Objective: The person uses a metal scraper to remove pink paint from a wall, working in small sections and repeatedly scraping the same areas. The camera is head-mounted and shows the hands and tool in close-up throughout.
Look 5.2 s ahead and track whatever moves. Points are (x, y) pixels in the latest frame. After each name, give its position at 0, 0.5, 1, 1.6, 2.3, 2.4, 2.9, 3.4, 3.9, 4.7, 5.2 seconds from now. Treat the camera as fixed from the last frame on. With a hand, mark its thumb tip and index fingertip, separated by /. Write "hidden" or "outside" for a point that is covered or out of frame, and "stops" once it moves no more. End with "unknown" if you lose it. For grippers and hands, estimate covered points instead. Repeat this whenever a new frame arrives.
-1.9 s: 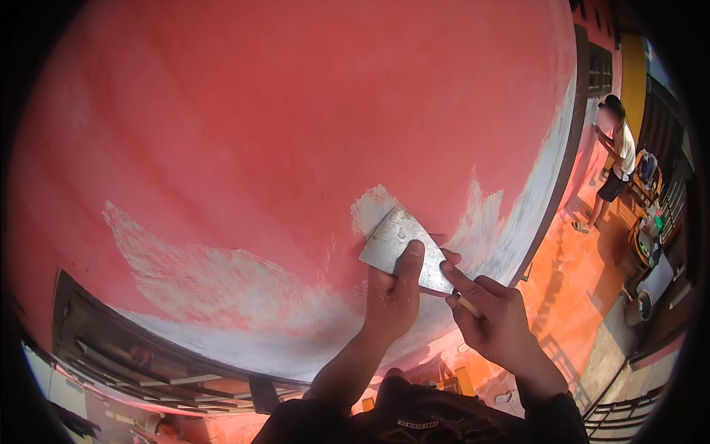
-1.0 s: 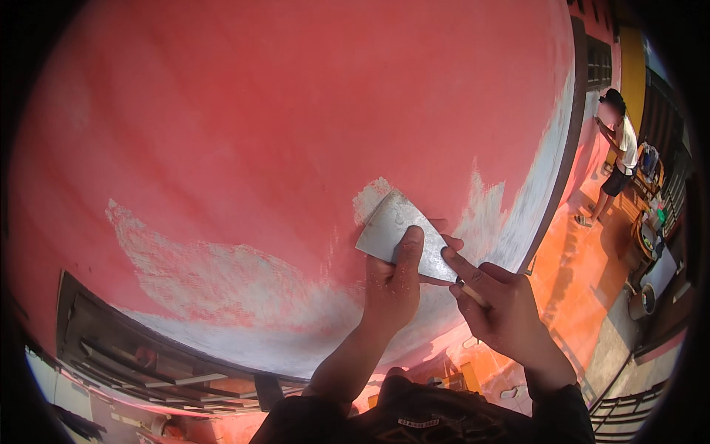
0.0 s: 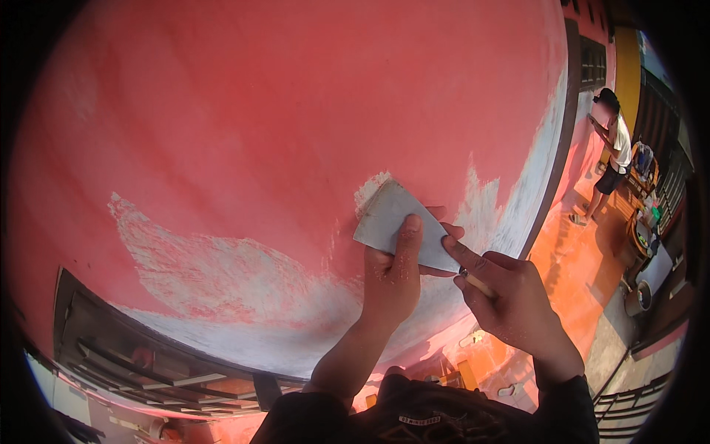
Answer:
metal scraper with wooden handle: (397, 218) (407, 228) (404, 223) (395, 216) (390, 229) (393, 227) (395, 230) (392, 230) (401, 238) (405, 227) (407, 239)
left hand: (410, 217)/(434, 212) (419, 224)/(438, 216) (415, 223)/(435, 215) (410, 218)/(431, 210) (408, 229)/(423, 219) (404, 223)/(426, 212) (404, 225)/(423, 212) (401, 223)/(421, 216) (413, 236)/(423, 225) (419, 233)/(434, 226) (417, 238)/(433, 232)
right hand: (467, 284)/(452, 239) (471, 289)/(457, 246) (465, 285)/(452, 244) (461, 280)/(448, 238) (459, 293)/(442, 249) (463, 289)/(446, 246) (462, 287)/(447, 243) (458, 286)/(442, 242) (458, 295)/(445, 252) (462, 291)/(451, 245) (459, 296)/(450, 257)

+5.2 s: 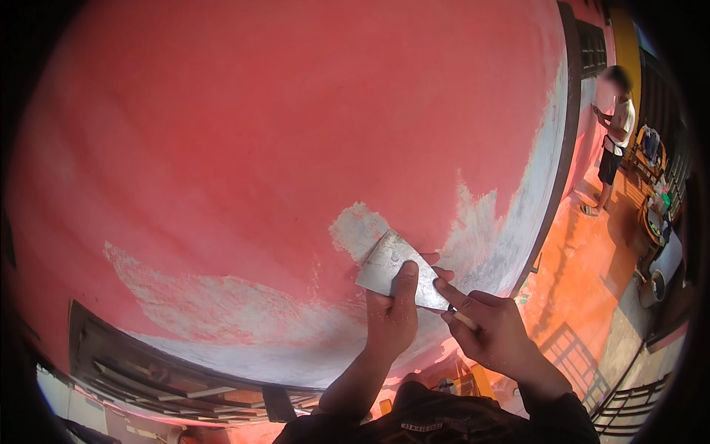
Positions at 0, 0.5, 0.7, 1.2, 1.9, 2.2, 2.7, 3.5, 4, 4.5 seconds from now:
metal scraper with wooden handle: (396, 262) (392, 250) (392, 241) (399, 250) (393, 238) (390, 232) (398, 248) (395, 244) (401, 238) (395, 233)
left hand: (406, 261)/(425, 252) (405, 252)/(421, 243) (401, 244)/(422, 235) (407, 246)/(430, 238) (405, 242)/(429, 234) (404, 239)/(429, 232) (412, 247)/(433, 243) (406, 244)/(432, 238) (417, 241)/(438, 236) (411, 237)/(432, 228)
right hand: (454, 318)/(442, 279) (456, 315)/(443, 275) (455, 305)/(442, 263) (460, 314)/(447, 270) (456, 306)/(444, 260) (456, 303)/(444, 260) (459, 311)/(449, 270) (453, 313)/(445, 270) (460, 306)/(453, 262) (460, 299)/(450, 257)

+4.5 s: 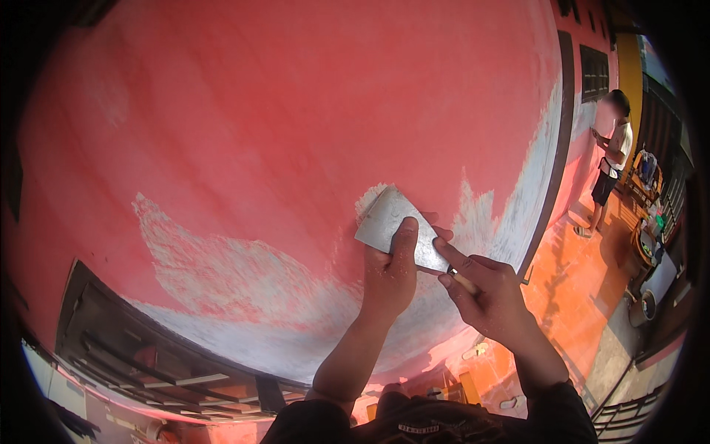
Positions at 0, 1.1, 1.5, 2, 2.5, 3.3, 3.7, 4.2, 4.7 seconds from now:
metal scraper with wooden handle: (396, 220) (388, 226) (388, 220) (386, 221) (389, 223) (389, 212) (418, 344) (396, 351) (395, 357)
left hand: (410, 223)/(428, 218) (402, 225)/(422, 221) (401, 222)/(421, 219) (400, 222)/(419, 220) (404, 221)/(423, 221) (402, 211)/(422, 210) (425, 349)/(435, 342) (402, 355)/(413, 352) (393, 371)/(409, 367)
right hand: (450, 283)/(443, 243) (445, 285)/(434, 243) (446, 285)/(437, 241) (444, 286)/(435, 244) (446, 285)/(438, 242) (445, 284)/(438, 241) (434, 380)/(435, 362) (394, 379)/(393, 382) (391, 397)/(390, 393)

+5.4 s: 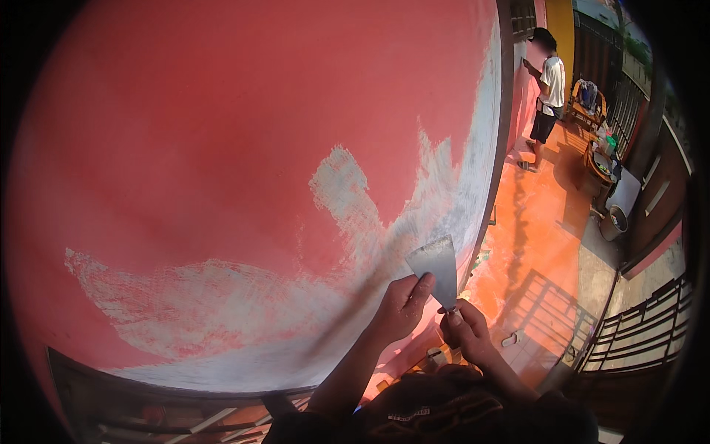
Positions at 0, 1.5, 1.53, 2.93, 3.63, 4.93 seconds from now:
metal scraper with wooden handle: (439, 270) (419, 245) (417, 244) (411, 231) (413, 234) (408, 212)
left hand: (430, 279)/(424, 294) (410, 249)/(420, 266) (409, 248)/(418, 263) (402, 240)/(409, 248) (405, 241)/(415, 244) (396, 224)/(409, 229)
right hand: (454, 314)/(441, 312) (442, 289)/(432, 290) (441, 288)/(431, 289) (435, 282)/(429, 287) (440, 278)/(432, 284) (439, 266)/(425, 272)

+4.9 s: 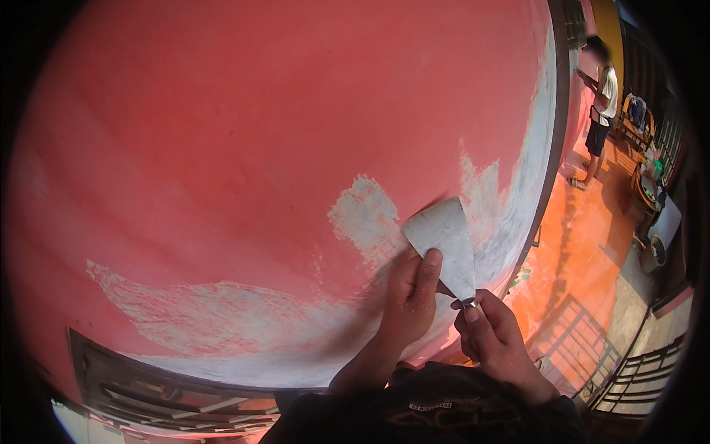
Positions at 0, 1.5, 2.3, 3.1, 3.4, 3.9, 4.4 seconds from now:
right hand: (471, 308)/(456, 310) (470, 307)/(456, 311) (468, 308)/(454, 310) (470, 305)/(455, 309) (468, 300)/(454, 305) (464, 319)/(452, 305) (476, 314)/(479, 274)

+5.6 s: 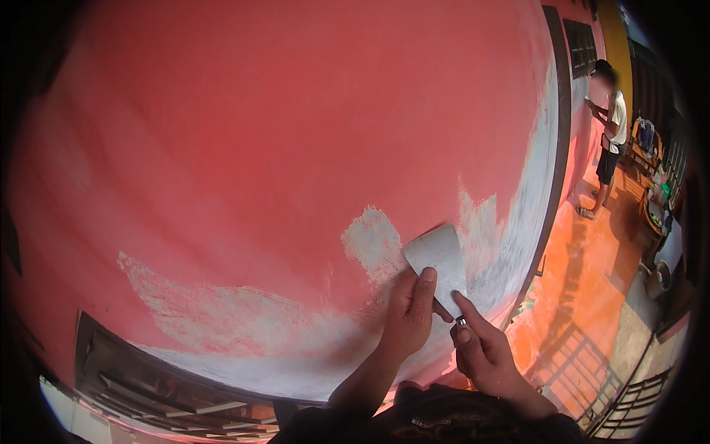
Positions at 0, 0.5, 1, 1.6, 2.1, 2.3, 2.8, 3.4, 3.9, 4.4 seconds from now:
metal scraper with wooden handle: (442, 260) (437, 244) (439, 263) (422, 233) (431, 263) (418, 238) (434, 252) (434, 271) (435, 282) (426, 268)
left hand: (428, 266)/(436, 288) (423, 261)/(438, 272) (428, 263)/(437, 287) (411, 257)/(429, 263) (415, 270)/(435, 271) (405, 259)/(426, 259) (424, 271)/(438, 285) (423, 285)/(439, 302) (423, 287)/(440, 304) (416, 284)/(432, 298)
right hand: (463, 332)/(454, 297) (459, 327)/(450, 289) (463, 333)/(452, 296) (455, 322)/(442, 282) (458, 336)/(449, 295) (454, 323)/(442, 279) (459, 328)/(451, 291) (455, 341)/(449, 306) (450, 353)/(448, 315) (444, 349)/(440, 312)

